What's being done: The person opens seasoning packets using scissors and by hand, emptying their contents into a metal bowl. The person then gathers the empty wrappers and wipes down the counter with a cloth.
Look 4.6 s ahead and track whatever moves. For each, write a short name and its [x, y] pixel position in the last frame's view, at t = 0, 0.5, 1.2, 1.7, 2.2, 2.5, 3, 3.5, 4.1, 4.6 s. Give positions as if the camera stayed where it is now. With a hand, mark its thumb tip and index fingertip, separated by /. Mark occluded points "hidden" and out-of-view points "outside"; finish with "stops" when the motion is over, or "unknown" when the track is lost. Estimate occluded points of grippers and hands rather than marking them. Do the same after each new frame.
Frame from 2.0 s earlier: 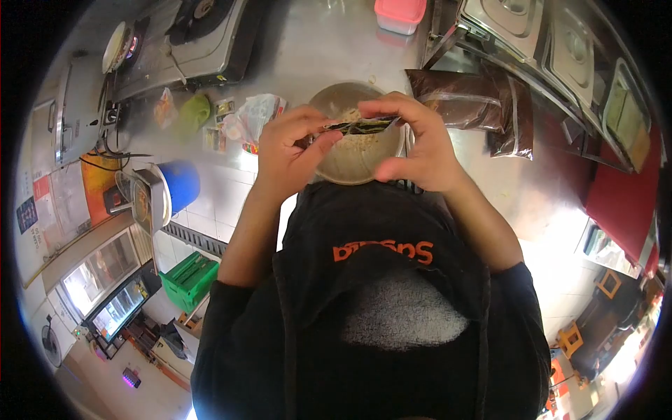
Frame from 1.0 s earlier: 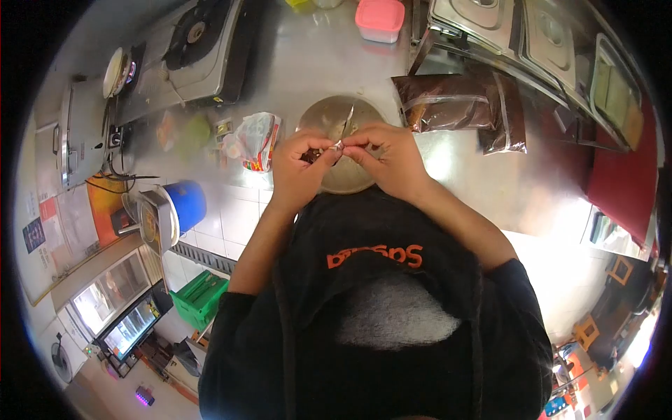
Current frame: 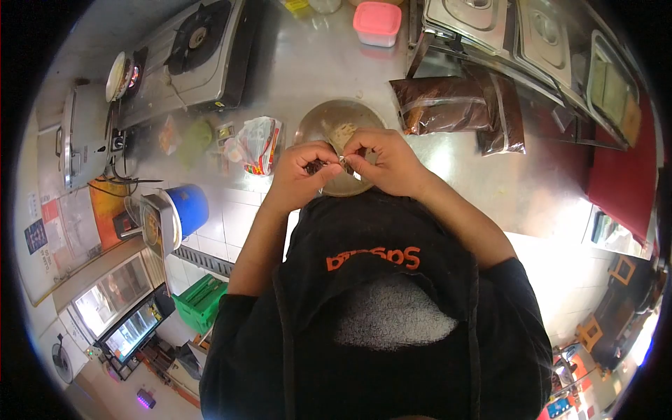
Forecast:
foil seasoning powder sachets: [341, 162] [340, 165] [325, 134] [338, 134] [336, 146] [334, 150] [342, 150] [334, 140] [350, 131] [375, 137]
left hand: [338, 168]/[334, 168] [335, 163]/[332, 162] [320, 152]/[316, 154] [308, 149]/[298, 133] [327, 155]/[326, 150] [332, 153]/[331, 150] [333, 158]/[334, 155] [304, 138]/[302, 129] [327, 145]/[322, 145] [250, 165]/[245, 149]
right hand: [349, 161]/[349, 157] [348, 162]/[350, 157] [348, 131]/[345, 132] [355, 133]/[350, 128] [356, 150]/[350, 137] [346, 152]/[342, 144] [352, 156]/[353, 149] [372, 139]/[375, 133] [358, 140]/[360, 143] [380, 146]/[384, 137]

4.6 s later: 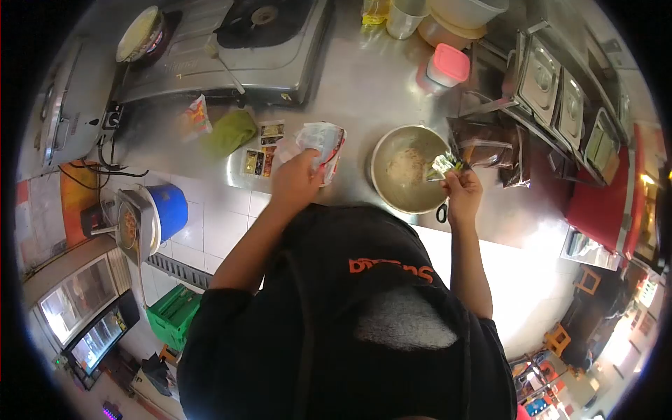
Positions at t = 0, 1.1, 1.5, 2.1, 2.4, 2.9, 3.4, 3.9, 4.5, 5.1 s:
opened instant noodle wrapper: [319, 148] [302, 159] [309, 154] [316, 148] stops
three-part sauce and oil sachet: [257, 163] [257, 163] [258, 165] [260, 167] [234, 158] [246, 81] [97, 163] hidden hidden [166, 286]
black-handled scissors: [443, 210] [443, 210] [443, 210] [443, 210] [446, 210] [452, 214] [580, 315] hidden hidden outside
left hand: [324, 172]/[318, 153] [293, 172]/[297, 165] [278, 159]/[275, 143] [255, 171]/[251, 162] [230, 160]/[225, 155] [236, 113]/[236, 78] [86, 244]/[68, 134] unknown
right hand: [448, 173]/[451, 167] [299, 168]/[297, 163] [318, 154]/[320, 149] [442, 165]/[442, 156] [447, 217]/[451, 208] [452, 223]/[455, 213] [517, 336]/[610, 210] unknown

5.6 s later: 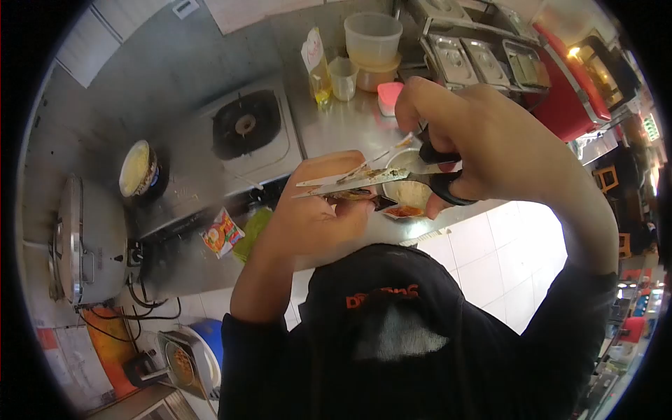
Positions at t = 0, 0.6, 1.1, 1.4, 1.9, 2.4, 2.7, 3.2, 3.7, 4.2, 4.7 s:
three-part sauce and oil sachet: [373, 201] [338, 219] [341, 202] [398, 183] [414, 179] [416, 177] [416, 180] [417, 178] [415, 179] [418, 177] [421, 177]
black-handled scissors: [404, 173] [359, 190] [485, 198] [486, 194] [477, 184] [477, 187] [480, 188] [479, 188] [478, 189] [475, 187] [470, 180]
left hand: [366, 206]/[366, 193] [337, 223]/[337, 218] [337, 203]/[342, 201] [396, 180]/[389, 186] [411, 189]/[401, 183] [411, 180]/[403, 181] [416, 179]/[404, 184] [419, 178]/[406, 181] [414, 181]/[408, 180] [421, 178]/[410, 182] [424, 178]/[414, 184]
right hand: [444, 174]/[417, 124] [377, 198]/[364, 171] [475, 205]/[484, 195] [483, 200]/[491, 190] [479, 197]/[488, 189] [477, 199]/[486, 189] [478, 198]/[488, 189] [478, 198]/[487, 189] [477, 198]/[486, 189] [479, 194]/[484, 187] [445, 193]/[445, 192]

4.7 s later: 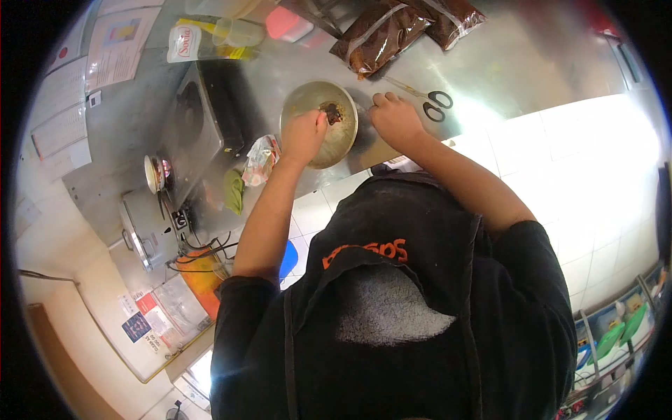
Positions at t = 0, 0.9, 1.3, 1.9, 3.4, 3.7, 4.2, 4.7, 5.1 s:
three-part sauce and oil sachet: [322, 113] [277, 123] [252, 158] hidden hidden hidden hidden hidden hidden
three-part sauce and oil sachet: [249, 177] [249, 177] [249, 177] [250, 172] [215, 147] [243, 143] hidden hidden [75, 382]
black-handled scissors: [425, 98] [425, 98] [425, 98] [425, 98] [437, 111] [488, 116] hidden hidden hidden
left hand: [323, 115]/[318, 123] [272, 137]/[267, 128] [242, 155]/[245, 149] [246, 176]/[242, 168] [202, 166]/[204, 139] [221, 179]/[221, 114] unknown
right hand: [377, 118]/[380, 115] [419, 113]/[420, 111] [370, 103]/[372, 102] [268, 157]/[272, 151] [431, 124]/[441, 117] [432, 150]/[469, 116] unknown

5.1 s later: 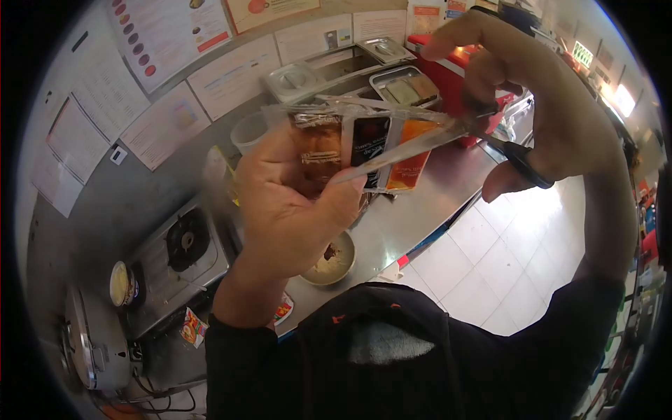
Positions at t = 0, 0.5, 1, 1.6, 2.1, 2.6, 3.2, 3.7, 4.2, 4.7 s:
three-part sauce and oil sachet: [368, 150] [376, 169] [389, 178] [328, 235] [258, 307] [254, 311] [315, 255] [323, 245] stops
black-handled scissors: [467, 126] [461, 131] [440, 154] [333, 222] [256, 295] [268, 258] [408, 232] [393, 230] [392, 225] [395, 222]
left hand: [357, 172]/[352, 123] [356, 196]/[351, 145] [374, 198]/[370, 161] [327, 243]/[324, 233] [267, 307]/[267, 300] [263, 312]/[264, 305] [306, 264]/[305, 262] [311, 253]/[307, 255] [320, 251]/[312, 254] [316, 255]/[315, 256]
right hand: [475, 190]/[435, 64] [479, 181]/[456, 76] [466, 188]/[454, 104] [375, 207]/[342, 182] [274, 290]/[251, 280] [278, 274]/[259, 246] [399, 240]/[407, 224] [391, 240]/[398, 225] [392, 236]/[399, 223] [395, 233]/[401, 221]

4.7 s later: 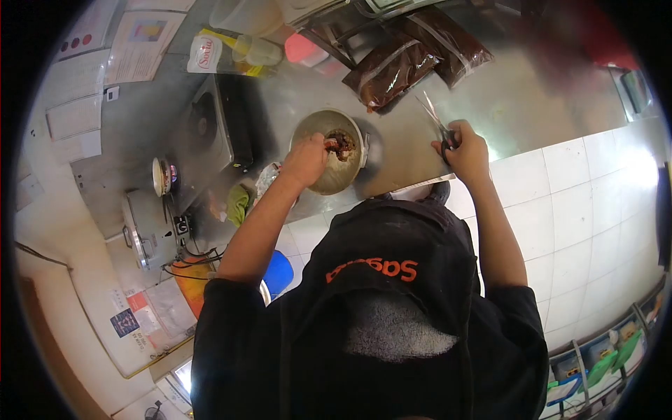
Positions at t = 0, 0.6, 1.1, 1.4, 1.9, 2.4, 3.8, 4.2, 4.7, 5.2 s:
opened instant noodle wrapper: [268, 178] [268, 178] [268, 178] [268, 178] [268, 178] [268, 178] [265, 221] [252, 219] [247, 215] [226, 219]
three-part sauce and oil sachet: [331, 144] [330, 142] [332, 141] [334, 143] [327, 143] [335, 150] [264, 209] hidden hidden hidden
left hand: [322, 148]/[325, 145] [326, 142]/[320, 148] [333, 139]/[323, 147] [332, 137]/[324, 144] [324, 148]/[326, 136] [334, 156]/[332, 148] [260, 210]/[260, 206] [251, 234]/[248, 227] [260, 219]/[250, 207] [232, 215]/[235, 202]
right hand: [435, 145]/[453, 128] [440, 142]/[457, 126] [440, 143]/[457, 127] [436, 149]/[455, 133] [400, 156]/[401, 141] [374, 155]/[375, 152] [264, 209]/[265, 206] [263, 211]/[266, 207] [254, 216]/[251, 213] [231, 220]/[227, 214]

